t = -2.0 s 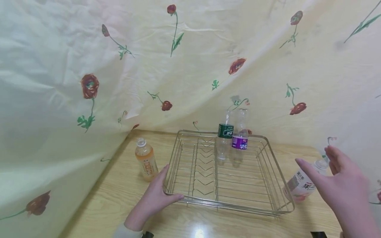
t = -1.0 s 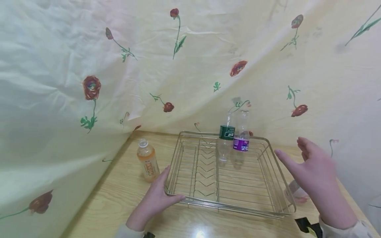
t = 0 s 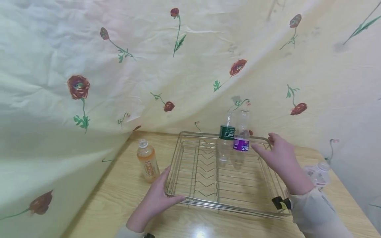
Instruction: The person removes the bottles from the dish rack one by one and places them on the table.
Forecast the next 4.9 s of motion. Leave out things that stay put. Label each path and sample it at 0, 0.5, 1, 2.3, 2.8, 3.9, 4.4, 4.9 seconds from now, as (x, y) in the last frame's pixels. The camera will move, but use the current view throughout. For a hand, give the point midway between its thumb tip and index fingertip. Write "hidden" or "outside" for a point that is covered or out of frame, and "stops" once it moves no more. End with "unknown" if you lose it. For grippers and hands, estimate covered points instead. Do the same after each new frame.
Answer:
clear plastic bottle with purple label: (241, 141) (241, 141) (241, 141) (241, 141) (241, 141) (242, 140) (245, 140) (249, 138)
right hand: (267, 139) (264, 138) (259, 139) (252, 141) (247, 145) (248, 142) (251, 141) (254, 139)

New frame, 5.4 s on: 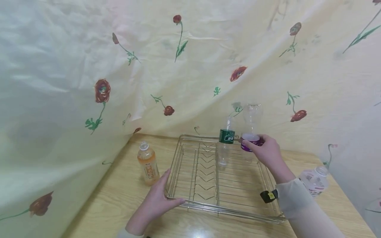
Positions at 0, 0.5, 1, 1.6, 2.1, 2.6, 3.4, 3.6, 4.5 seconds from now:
clear plastic bottle with purple label: (251, 138) (252, 138) (252, 138) (251, 139) (251, 141) (249, 142) (249, 145) (250, 146) (247, 153)
right hand: (255, 139) (257, 139) (257, 140) (257, 142) (256, 145) (256, 147) (256, 149) (256, 150) (253, 157)

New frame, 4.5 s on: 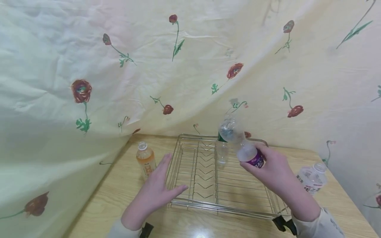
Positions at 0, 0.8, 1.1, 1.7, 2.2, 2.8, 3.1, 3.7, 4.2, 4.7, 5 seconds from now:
clear plastic bottle with purple label: (246, 151) (241, 158) (239, 158) (233, 164) (232, 166) (232, 167) (231, 169) (228, 171) (227, 174) (223, 177) (220, 180)
left hand: (186, 168) (189, 164) (191, 161) (194, 160) (195, 160) (196, 160) (197, 161) (199, 163) (204, 168) (207, 172) (209, 177)
right hand: (251, 155) (247, 161) (245, 162) (240, 167) (238, 169) (238, 170) (236, 171) (234, 173) (232, 176) (227, 178) (224, 181)

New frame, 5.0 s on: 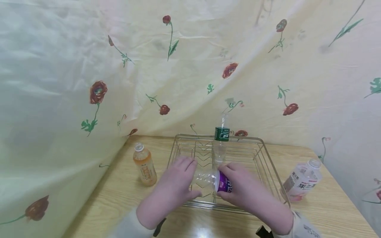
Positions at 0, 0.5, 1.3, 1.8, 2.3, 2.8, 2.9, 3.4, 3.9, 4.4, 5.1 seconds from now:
clear plastic bottle with purple label: (218, 181) (216, 183) (213, 185) (210, 182) (205, 179) (201, 179) (200, 177) (194, 172) (187, 170) (177, 166) (166, 165)
left hand: (206, 178) (205, 183) (201, 187) (197, 185) (193, 184) (189, 183) (188, 183) (183, 179) (179, 178) (171, 177) (165, 176)
right hand: (222, 182) (219, 184) (217, 187) (216, 181) (227, 171) (241, 169) (243, 169) (251, 171) (264, 179) (273, 184) (277, 189)

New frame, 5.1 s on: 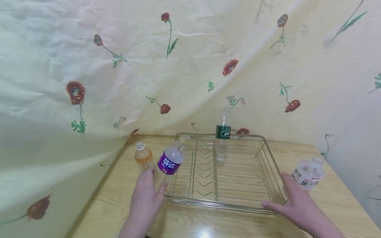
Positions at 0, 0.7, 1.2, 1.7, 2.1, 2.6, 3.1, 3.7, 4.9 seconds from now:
clear plastic bottle with purple label: (168, 165) (156, 169) (149, 172) (145, 174) (145, 175) (146, 176) (144, 177) (145, 172) (145, 172)
left hand: (167, 177) (160, 181) (155, 185) (153, 186) (154, 187) (154, 187) (153, 188) (149, 179) (142, 170)

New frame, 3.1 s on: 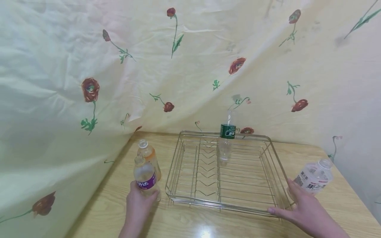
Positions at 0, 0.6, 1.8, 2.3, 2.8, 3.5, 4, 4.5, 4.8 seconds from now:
left hand: (156, 187) (152, 179) (145, 170) (145, 165) (145, 161) (149, 154) (161, 151) (171, 151) (178, 151)

